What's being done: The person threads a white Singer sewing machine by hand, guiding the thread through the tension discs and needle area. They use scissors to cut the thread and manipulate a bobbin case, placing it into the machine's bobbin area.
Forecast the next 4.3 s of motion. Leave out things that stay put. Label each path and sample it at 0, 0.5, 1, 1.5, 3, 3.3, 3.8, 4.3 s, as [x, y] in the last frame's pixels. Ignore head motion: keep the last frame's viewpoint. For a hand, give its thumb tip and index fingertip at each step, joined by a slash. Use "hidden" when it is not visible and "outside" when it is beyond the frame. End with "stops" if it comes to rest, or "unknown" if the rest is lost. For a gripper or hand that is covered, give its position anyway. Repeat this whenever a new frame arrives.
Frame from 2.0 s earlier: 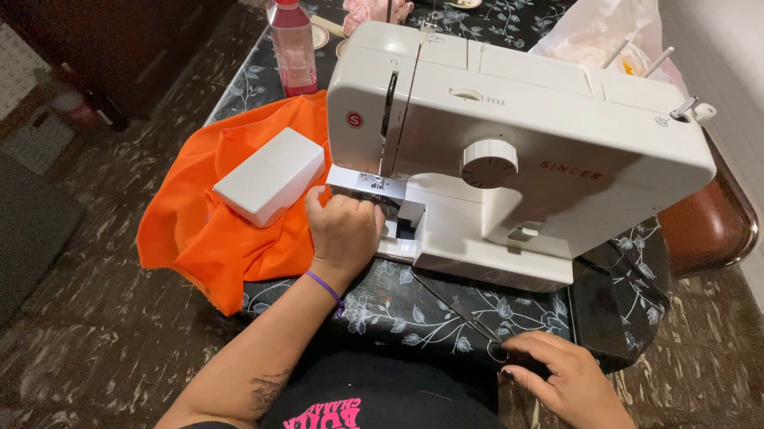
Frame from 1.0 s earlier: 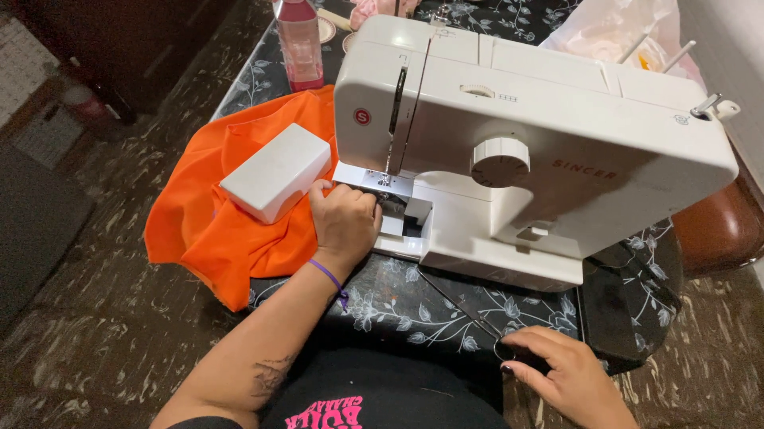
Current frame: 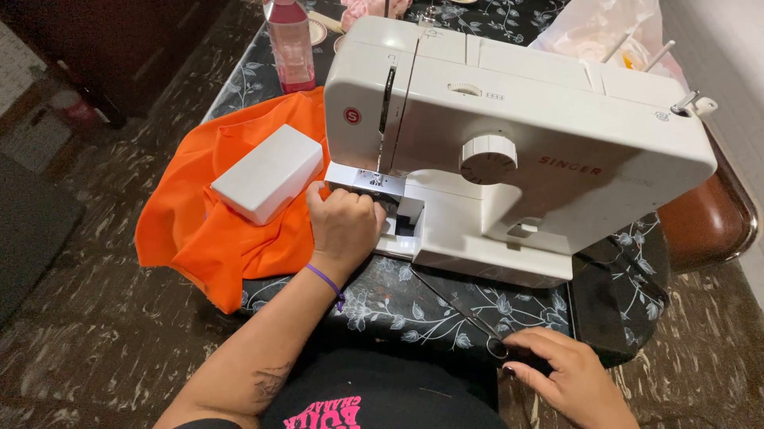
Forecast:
left hand: [373, 200]/[363, 219] [373, 198]/[365, 218] [359, 211]/[366, 226] [367, 214]/[360, 202] [366, 217]/[364, 209] [362, 200]/[343, 192] [340, 185]/[353, 188] [339, 177]/[340, 185]
right hand: [509, 367]/[505, 344] [505, 367]/[502, 344] [500, 366]/[497, 343] [433, 365]/[426, 301] [356, 252]/[368, 215] [689, 249]/[724, 257] [679, 149]/[666, 119] [632, 168]/[651, 131]

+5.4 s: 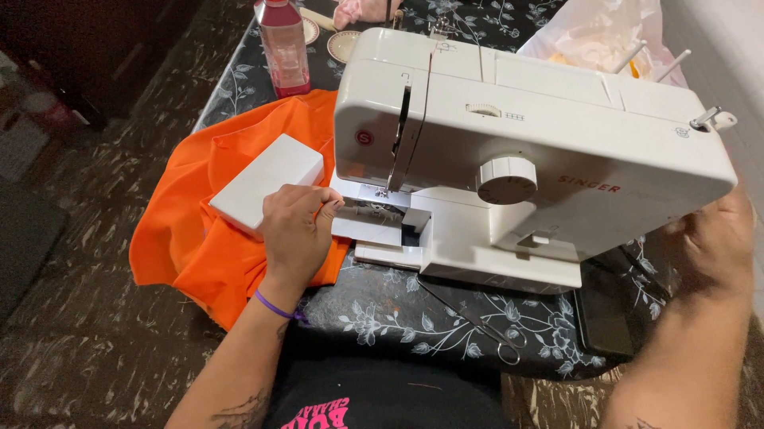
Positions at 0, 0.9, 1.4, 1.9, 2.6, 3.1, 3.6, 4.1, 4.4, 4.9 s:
thin sewing thread: hidden hidden hidden hidden hidden [372, 235] [371, 234] [372, 236] [388, 280] [383, 311]
left hand: [334, 198]/[337, 206] [319, 198]/[325, 202] [331, 200]/[331, 207] [343, 195]/[342, 203] [325, 232]/[320, 238] [347, 297]/[348, 303] [349, 288]/[349, 294] [359, 282]/[357, 287] [384, 326]/[389, 328] [366, 305]/[368, 306]
right hand: [680, 167]/[676, 138] [683, 182]/[708, 140] [724, 181]/[727, 153] [697, 201]/[738, 172] [679, 146]/[713, 107] [661, 145]/[694, 102] [693, 131]/[722, 88] [680, 186]/[714, 147] [437, 325]/[426, 307] [401, 319]/[397, 316]

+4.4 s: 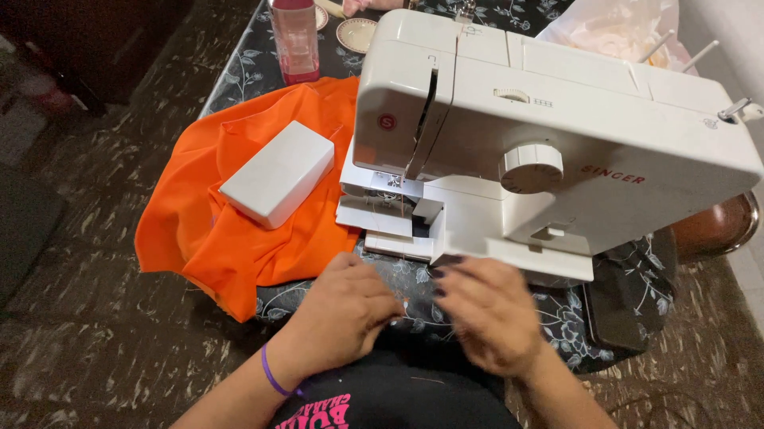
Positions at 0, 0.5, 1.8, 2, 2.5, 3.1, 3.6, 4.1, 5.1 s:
thin sewing thread: [400, 268] [397, 298] [498, 296] [503, 297] [498, 300] hidden hidden hidden hidden
left hand: [395, 314]/[400, 316] [380, 292]/[382, 293] [409, 310]/[406, 304] [415, 314]/[412, 308] [407, 307]/[405, 300] [374, 169]/[366, 167] [376, 182]/[368, 183] [384, 173]/[375, 176] [390, 169]/[376, 172]
right hand: [451, 314]/[439, 296] [415, 306]/[410, 304] [494, 342]/[490, 336] [499, 347]/[497, 341] [496, 336]/[494, 327] [399, 198]/[401, 201] [411, 204]/[412, 222] [416, 198]/[416, 214] [417, 195]/[416, 208]

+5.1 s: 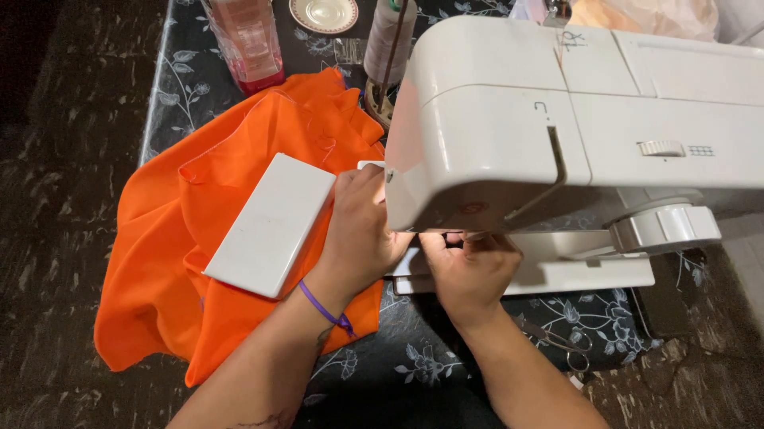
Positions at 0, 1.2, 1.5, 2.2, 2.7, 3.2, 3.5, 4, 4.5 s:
left hand: [415, 203]/[400, 211] [344, 169]/[347, 165] [375, 200]/[385, 188] [372, 194]/[356, 223] [332, 204]/[308, 224] [363, 226]/[331, 238] [382, 234]/[356, 246] [397, 231]/[377, 227] [384, 227]/[370, 231]
right hand: [449, 226]/[455, 246] [436, 255]/[430, 251] [434, 257]/[431, 253] [594, 304]/[586, 296] outside outside [757, 189]/outside outside outside

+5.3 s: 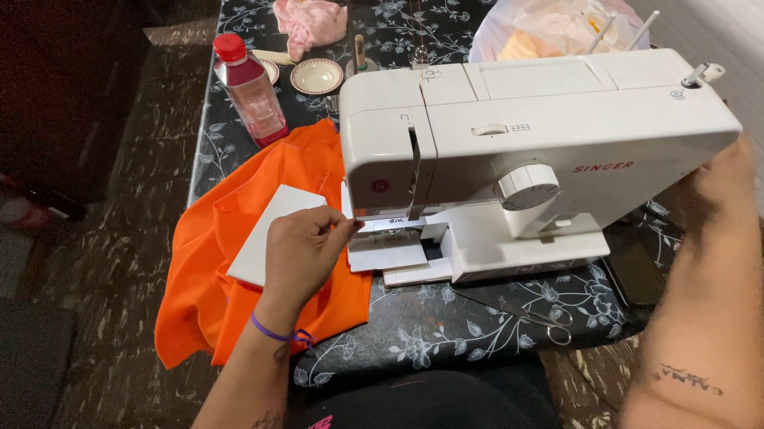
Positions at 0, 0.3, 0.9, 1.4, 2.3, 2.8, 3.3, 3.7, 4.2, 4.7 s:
left hand: [352, 218]/[348, 235] [354, 219]/[348, 235] [356, 223]/[348, 240] [357, 226]/[363, 236] [327, 247]/[337, 250] [315, 245]/[327, 245] [353, 235]/[364, 235] [304, 254]/[314, 253] [306, 297]/[290, 290] [388, 248]/[378, 260]
right hand: [702, 126]/[685, 84] [701, 130]/[689, 85] [683, 141]/[699, 92] [680, 140]/[697, 92] [758, 106]/[724, 85] unknown

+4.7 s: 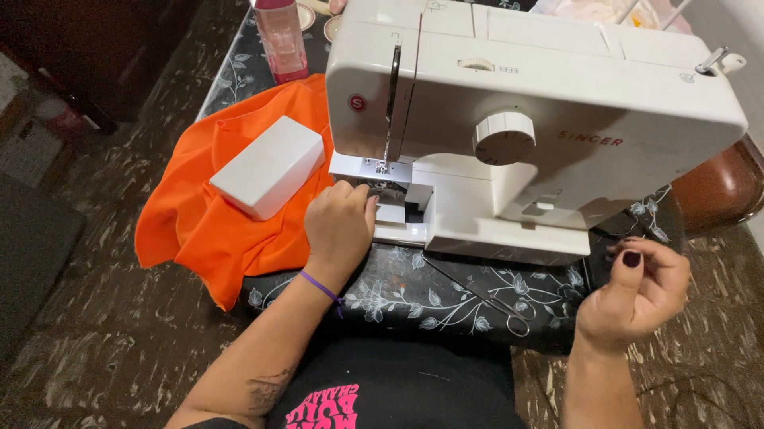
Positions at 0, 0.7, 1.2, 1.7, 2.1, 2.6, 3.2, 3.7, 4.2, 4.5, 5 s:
metal bobbin case: [378, 188] [381, 188] [379, 196] [378, 207] [377, 216] [395, 243] [390, 251] [386, 259] [392, 253] stops
left hand: [373, 199]/[360, 208] [378, 190]/[367, 205] [363, 198]/[369, 209] [366, 201]/[370, 217] [368, 222]/[367, 235] [384, 254]/[384, 251] [393, 268]/[398, 256] [387, 270]/[381, 264] [387, 262]/[384, 263] stops
right hand: [636, 254]/[633, 246] [587, 276]/[579, 278] [602, 290]/[594, 292] [601, 299]/[596, 303] [512, 289]/[507, 291] [399, 247]/[392, 227] [401, 242]/[386, 268] [400, 260]/[378, 260] [403, 247]/[385, 266] [403, 246]/[397, 274] [403, 249]/[396, 269]

